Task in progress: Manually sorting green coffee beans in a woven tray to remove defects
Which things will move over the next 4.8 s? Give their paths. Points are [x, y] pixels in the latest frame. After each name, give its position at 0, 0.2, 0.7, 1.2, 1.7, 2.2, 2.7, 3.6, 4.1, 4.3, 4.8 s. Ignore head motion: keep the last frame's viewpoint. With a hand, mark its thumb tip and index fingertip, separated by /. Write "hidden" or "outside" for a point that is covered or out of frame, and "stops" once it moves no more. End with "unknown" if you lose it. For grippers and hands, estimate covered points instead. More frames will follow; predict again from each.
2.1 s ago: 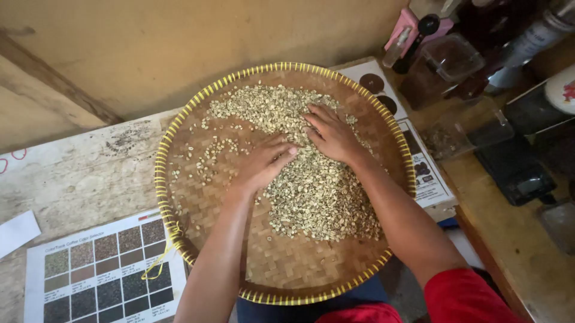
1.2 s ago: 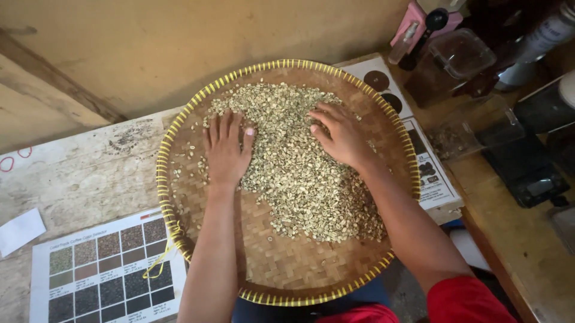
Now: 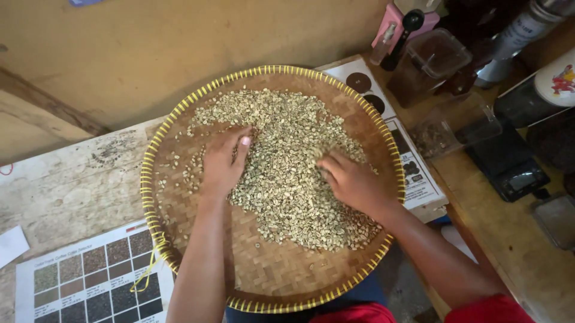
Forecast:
pile of green coffee beans: [287, 166] [289, 159] [287, 155] [293, 157] [289, 156] [286, 155] [290, 165] [279, 165] [278, 163] stops
left hand: [247, 140]/[251, 127] [241, 137]/[242, 123] [171, 134]/[173, 117] [187, 132]/[186, 117] [207, 133]/[210, 117] [321, 190]/[323, 173] [276, 176]/[280, 156] [238, 151]/[238, 151] [250, 146]/[244, 135] [250, 146]/[246, 133] [238, 142]/[227, 152]
right hand: [326, 174]/[317, 161] [296, 202]/[278, 187] [204, 243]/[207, 230] [207, 159]/[213, 134] [260, 193]/[263, 180] [310, 134]/[300, 126] [309, 143]/[305, 136] [302, 164]/[293, 161] [287, 169]/[286, 168] [279, 170]/[279, 170] [277, 171]/[277, 168]

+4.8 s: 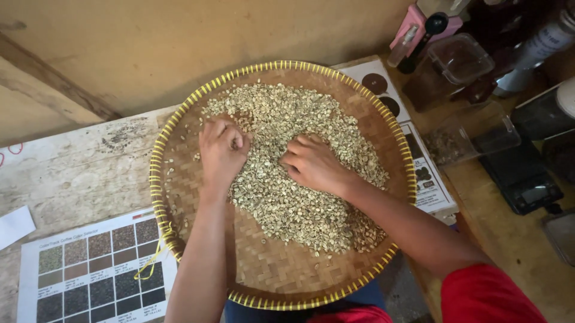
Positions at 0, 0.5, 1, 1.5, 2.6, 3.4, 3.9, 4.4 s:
pile of green coffee beans: [286, 161] [297, 163] stops
left hand: [250, 136]/[239, 146] [260, 139]/[255, 130] [259, 139]/[255, 128] [258, 139]/[255, 128] [244, 129]/[240, 118] [244, 128]/[242, 116] [243, 128]/[242, 118] [248, 130]/[246, 119]
right hand: [288, 169]/[289, 165] [273, 169]/[273, 169] [270, 171]/[276, 169] [273, 170]/[269, 164] [271, 165]/[275, 174] [293, 161]/[278, 144] [288, 162]/[272, 135] [348, 134]/[337, 117]

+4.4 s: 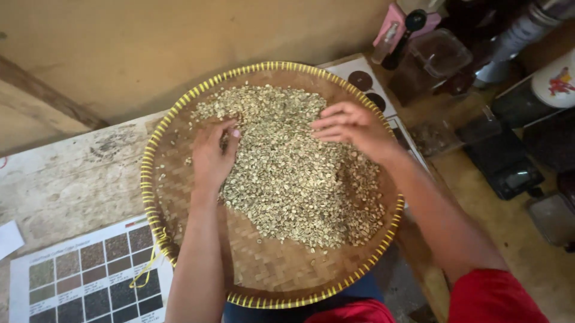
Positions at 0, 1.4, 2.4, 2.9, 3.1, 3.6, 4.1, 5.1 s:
pile of green coffee beans: [289, 161] [291, 154] [294, 148] [288, 146] [286, 146] [292, 156] [293, 156] [297, 155]
left hand: [237, 132]/[235, 121] [233, 131]/[231, 119] [168, 133]/[185, 117] [182, 127]/[188, 119] [179, 127]/[188, 125] [188, 126]/[194, 122] [232, 132]/[230, 123] [286, 158]/[285, 145]
right hand: [335, 130]/[324, 115] [271, 261]/[244, 251] [207, 171]/[206, 149] [203, 220]/[196, 207] [182, 198]/[181, 188] [213, 123]/[214, 100] [270, 177]/[276, 161] [285, 203]/[282, 201]

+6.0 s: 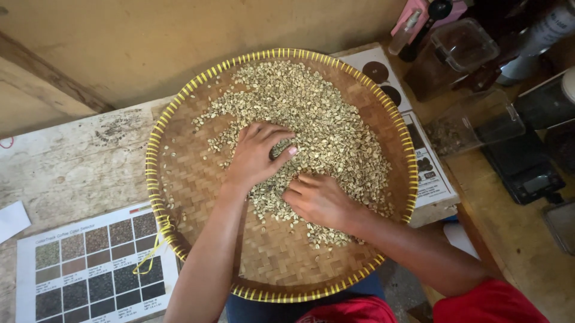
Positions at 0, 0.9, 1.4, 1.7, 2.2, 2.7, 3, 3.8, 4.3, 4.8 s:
left hand: [296, 150]/[295, 135] [294, 148]/[292, 133] [291, 148]/[291, 134] [292, 148]/[291, 133] [279, 137]/[280, 123] [279, 135]/[278, 125] [279, 136]/[278, 125] [279, 132]/[279, 121] [301, 153]/[299, 133] [299, 153]/[296, 132]
right hand: [288, 199]/[293, 202] [290, 196]/[284, 201] [283, 221]/[280, 223] [283, 223]/[277, 219] [281, 214]/[276, 215] [293, 217]/[292, 225] [300, 234]/[295, 238] [306, 232]/[303, 233] [322, 170]/[316, 161] [323, 154]/[315, 149]

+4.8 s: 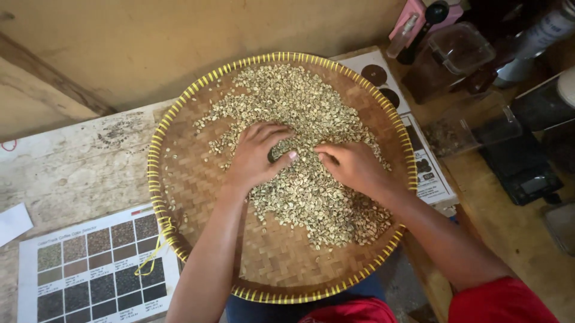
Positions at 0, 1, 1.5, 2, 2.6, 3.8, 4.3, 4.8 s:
left hand: [298, 155]/[295, 134] [291, 147]/[288, 129] [284, 142]/[284, 125] [286, 150]/[287, 129] [279, 151]/[283, 132] stops
right hand: [322, 156]/[314, 152] [313, 161]/[307, 166] [304, 194]/[298, 194] [320, 145]/[312, 140] [315, 162]/[310, 156] [315, 148]/[311, 146] [311, 151]/[307, 148] [325, 132]/[321, 135]

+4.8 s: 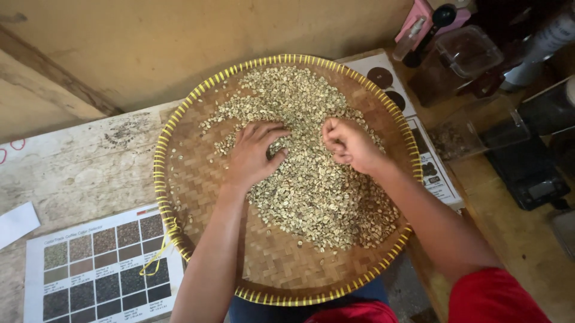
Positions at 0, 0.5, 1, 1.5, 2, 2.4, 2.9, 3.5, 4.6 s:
left hand: [287, 153]/[290, 133] [287, 155]/[292, 136] [292, 154]/[294, 134] [278, 139]/[277, 121] [244, 124]/[248, 111] [246, 124]/[250, 112] [237, 124]/[248, 112] [233, 127]/[245, 113] [220, 126]/[231, 108]
right hand: [330, 134]/[326, 137] [397, 132]/[388, 131] [502, 101]/[484, 111] [320, 221]/[314, 220] [267, 193]/[257, 172] [306, 143]/[303, 127] [310, 139]/[310, 128] [263, 177]/[257, 153] [271, 154]/[271, 133]

